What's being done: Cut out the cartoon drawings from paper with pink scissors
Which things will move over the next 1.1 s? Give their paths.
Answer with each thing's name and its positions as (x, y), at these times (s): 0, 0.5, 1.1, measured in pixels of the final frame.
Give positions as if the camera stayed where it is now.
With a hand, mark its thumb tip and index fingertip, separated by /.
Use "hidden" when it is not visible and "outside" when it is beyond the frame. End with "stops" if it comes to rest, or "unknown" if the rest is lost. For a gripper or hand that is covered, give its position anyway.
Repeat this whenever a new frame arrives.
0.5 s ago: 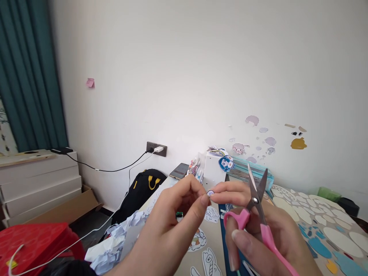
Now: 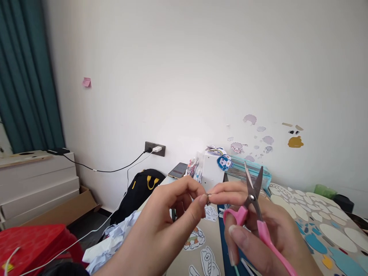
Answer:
pink scissors: (256, 210) (260, 205) (227, 230)
left hand: (211, 194)/(208, 214) (214, 200)/(211, 210) (218, 201)/(207, 216)
right hand: (223, 224)/(213, 204) (223, 213)/(223, 210) (211, 274)/(220, 253)

